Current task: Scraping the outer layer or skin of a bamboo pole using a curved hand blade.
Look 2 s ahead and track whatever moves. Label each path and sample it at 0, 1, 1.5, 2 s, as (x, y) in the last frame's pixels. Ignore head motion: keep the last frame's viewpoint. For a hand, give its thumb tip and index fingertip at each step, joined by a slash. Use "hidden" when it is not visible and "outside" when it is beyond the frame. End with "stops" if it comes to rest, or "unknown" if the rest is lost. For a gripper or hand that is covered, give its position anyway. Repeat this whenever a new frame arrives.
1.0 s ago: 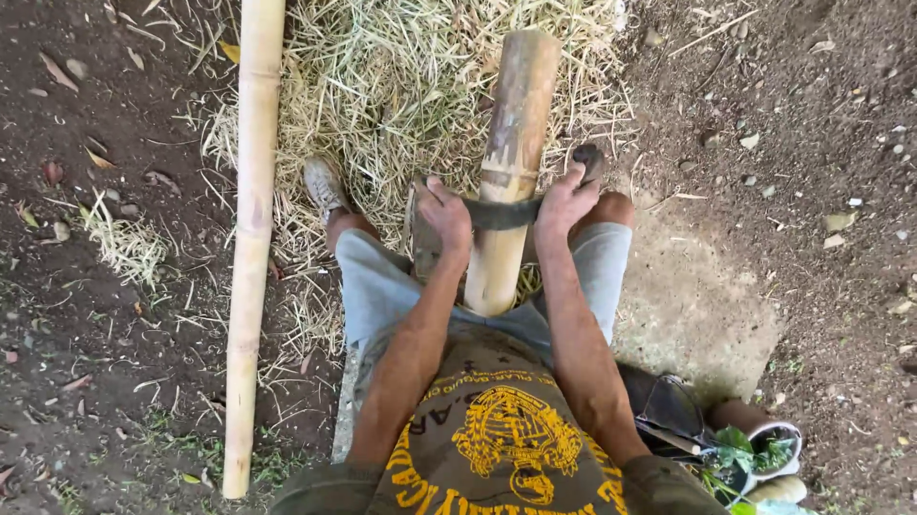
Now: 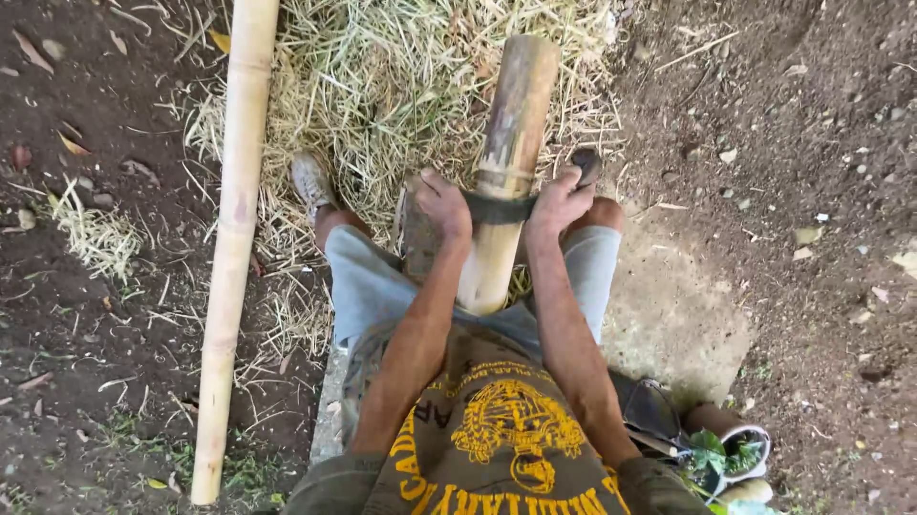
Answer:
curved two-handled scraping blade: (499, 209) (501, 180) (506, 136) (502, 164)
left hand: (426, 171)/(436, 183) (432, 136)/(441, 146) (441, 100)/(448, 109) (429, 127)/(440, 139)
right hand: (577, 172)/(579, 177) (584, 132)/(575, 148) (586, 93)/(589, 98) (578, 123)/(575, 131)

